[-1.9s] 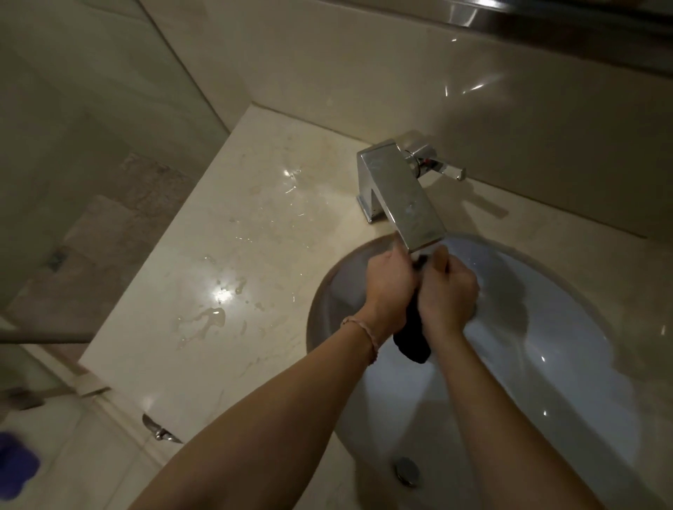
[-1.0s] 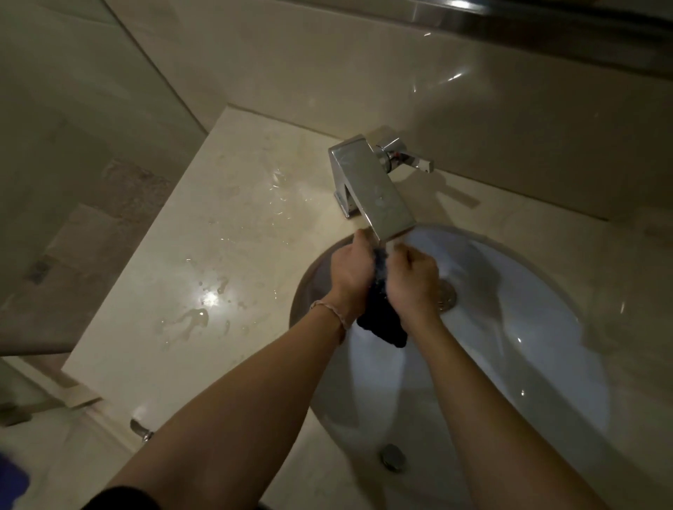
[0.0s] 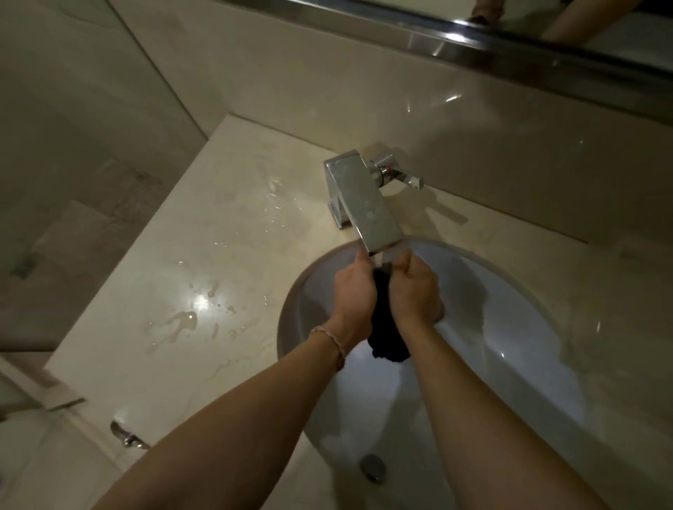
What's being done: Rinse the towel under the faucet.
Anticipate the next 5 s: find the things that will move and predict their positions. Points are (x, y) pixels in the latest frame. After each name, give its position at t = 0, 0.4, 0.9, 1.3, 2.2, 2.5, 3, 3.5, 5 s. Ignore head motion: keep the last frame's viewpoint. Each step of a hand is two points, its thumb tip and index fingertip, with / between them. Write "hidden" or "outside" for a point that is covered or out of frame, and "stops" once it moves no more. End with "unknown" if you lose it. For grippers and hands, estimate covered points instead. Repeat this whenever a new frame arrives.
dark blue towel: (385, 319) (372, 297) (377, 296) (392, 329) (362, 316) (390, 316) (390, 316) (376, 304) (389, 287)
left hand: (367, 260)/(385, 274) (349, 246)/(377, 253) (357, 244)/(367, 262) (379, 260)/(395, 296) (350, 241)/(365, 255) (378, 260)/(394, 268) (367, 246)/(402, 264) (337, 244)/(366, 275) (348, 241)/(387, 247)
right hand: (408, 252)/(396, 272) (395, 255)/(363, 275) (392, 256)/(384, 253) (416, 252)/(401, 275) (371, 256)/(357, 274) (403, 250)/(390, 270) (405, 250)/(392, 271) (410, 265)/(371, 270) (412, 229)/(390, 240)

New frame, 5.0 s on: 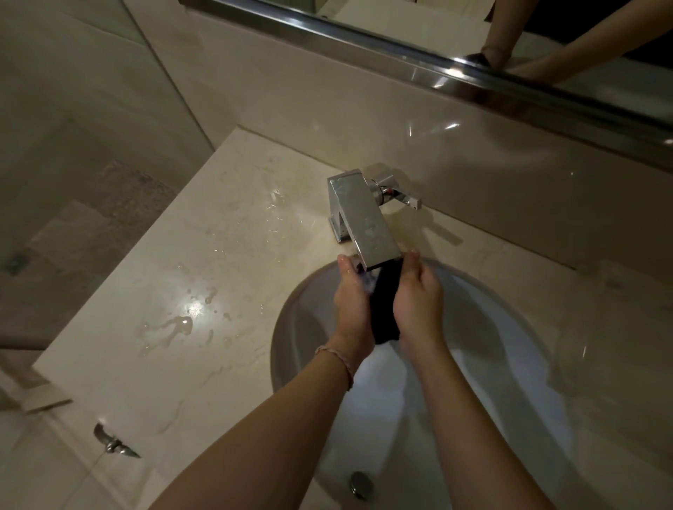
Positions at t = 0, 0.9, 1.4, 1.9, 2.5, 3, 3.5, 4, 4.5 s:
dark blue towel: (384, 303) (369, 341) (364, 314) (385, 291) (376, 311) (377, 310) (368, 326) (380, 316) (381, 364)
left hand: (346, 256)/(384, 263) (361, 272)/(369, 295) (309, 245)/(344, 265) (291, 223)/(310, 256) (355, 243)/(383, 257) (347, 253)/(349, 254) (363, 270)/(356, 300) (359, 269)/(358, 300) (367, 307)/(359, 344)
right hand: (409, 248)/(387, 257) (397, 280)/(387, 296) (421, 289)/(407, 289) (489, 243)/(473, 246) (401, 277)/(397, 291) (400, 268)/(368, 270) (374, 276)/(359, 285) (419, 196)/(398, 203) (403, 331)/(368, 350)

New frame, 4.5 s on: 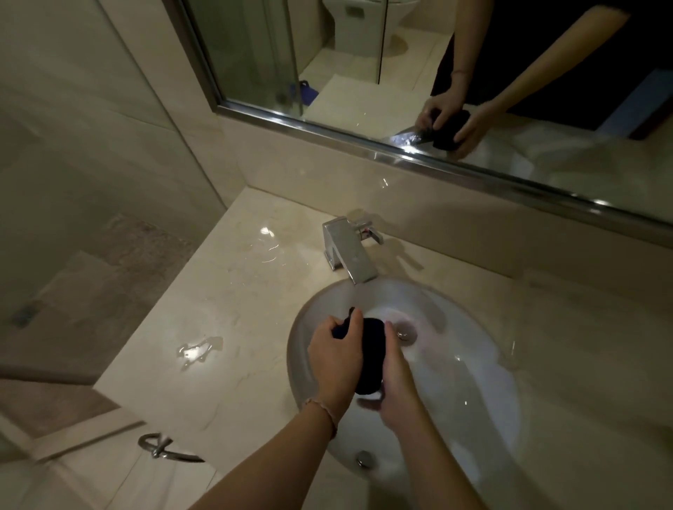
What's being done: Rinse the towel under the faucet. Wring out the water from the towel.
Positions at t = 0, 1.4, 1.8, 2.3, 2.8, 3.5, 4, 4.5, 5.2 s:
dark blue towel: (370, 352) (377, 392) (389, 393) (389, 364) (370, 381) (379, 357) (385, 360) (358, 357) (389, 360)
left hand: (356, 312)/(353, 340) (392, 372)/(393, 382) (395, 349)/(390, 351) (408, 353)/(405, 340) (379, 354)/(372, 358) (383, 332)/(371, 332) (396, 332)/(382, 334) (387, 337)/(389, 357) (386, 334)/(386, 314)
right hand: (383, 327)/(360, 345) (398, 365)/(397, 385) (412, 374)/(406, 391) (399, 348)/(386, 352) (396, 360)/(391, 379) (396, 350)/(403, 338) (401, 343)/(391, 345) (381, 334)/(389, 354) (405, 332)/(380, 339)

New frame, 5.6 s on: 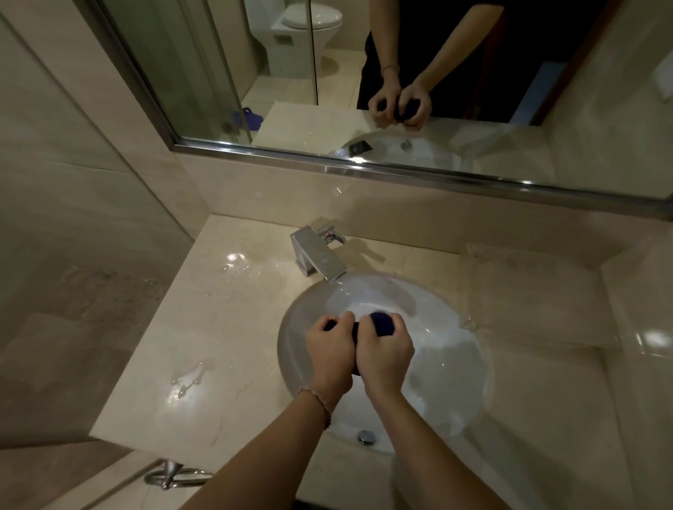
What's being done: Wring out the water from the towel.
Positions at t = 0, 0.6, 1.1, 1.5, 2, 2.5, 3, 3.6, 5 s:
dark blue towel: (363, 330) (363, 335) (343, 333) (291, 384) (244, 379) (215, 407) (222, 335) (198, 363) (199, 374)
left hand: (351, 322)/(350, 333) (356, 297)/(359, 315) (306, 263)/(298, 267) (279, 316)/(306, 341) (224, 341)/(228, 333) (225, 338)/(229, 356) (122, 264)/(126, 289) (113, 284)/(111, 309) (199, 332)/(217, 333)
right hand: (366, 320)/(370, 318) (368, 307)/(386, 300) (362, 300)/(350, 304) (296, 327)/(299, 340) (275, 348)/(275, 355) (235, 344)/(237, 356) (314, 325)/(309, 333) (266, 287)/(283, 300) (221, 343)/(218, 351)

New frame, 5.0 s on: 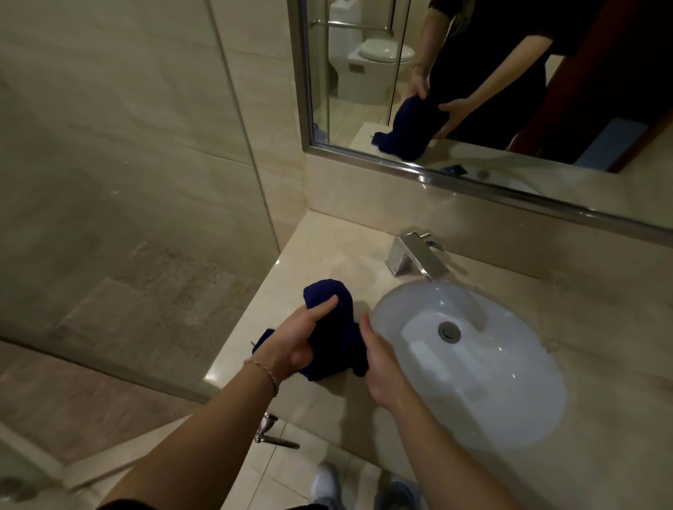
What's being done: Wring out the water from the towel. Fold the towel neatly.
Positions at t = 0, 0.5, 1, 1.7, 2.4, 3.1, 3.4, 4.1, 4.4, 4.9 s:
dark blue towel: (330, 336) (337, 315) (340, 341) (340, 334) (346, 282) (350, 285) (346, 266) (307, 301) (309, 335) (311, 344)
left hand: (339, 301)/(344, 306) (308, 303)/(311, 295) (292, 323)/(282, 310) (280, 333)/(276, 302) (262, 229)/(266, 241) (262, 233)/(265, 234) (252, 193)/(259, 198) (241, 322)/(237, 320) (258, 403)/(253, 406) (254, 421)/(254, 419)
right hand: (357, 313)/(341, 322) (401, 289)/(400, 272) (384, 364)/(403, 339) (412, 333)/(413, 299) (432, 234)/(426, 228) (440, 231)/(425, 234) (437, 204)/(423, 208) (385, 322)/(373, 317) (355, 387)/(350, 386) (366, 418)/(368, 417)

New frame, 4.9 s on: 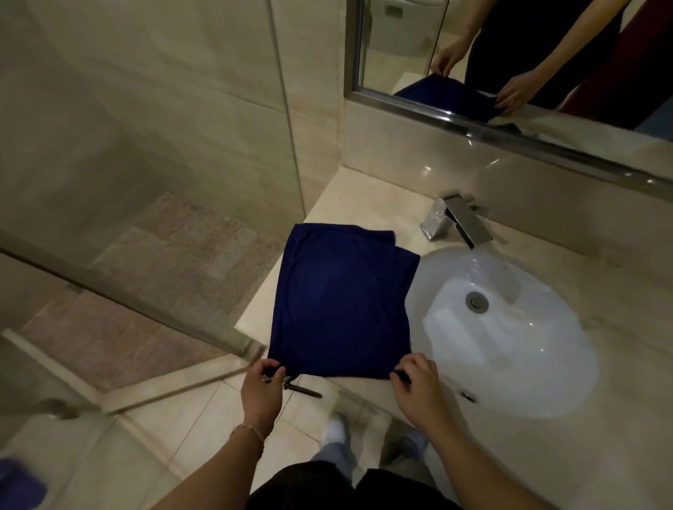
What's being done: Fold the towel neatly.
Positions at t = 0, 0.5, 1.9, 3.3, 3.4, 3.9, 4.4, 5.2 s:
dark blue towel: (342, 302) (344, 300) (343, 300) (349, 300) (349, 296) (347, 302) (347, 299) (346, 327)
left hand: (284, 370)/(283, 367) (294, 330)/(280, 320) (309, 232)/(303, 231) (317, 217)/(310, 223) (314, 214)/(308, 218) (315, 227)/(305, 220) (327, 227)/(319, 226) (291, 291)/(294, 285)
right hand: (393, 376)/(394, 375) (381, 346)/(387, 331) (377, 225)/(385, 229) (397, 230)/(416, 231) (393, 228)/(412, 238) (388, 234)/(401, 231) (391, 237)/(399, 232) (389, 293)/(397, 299)

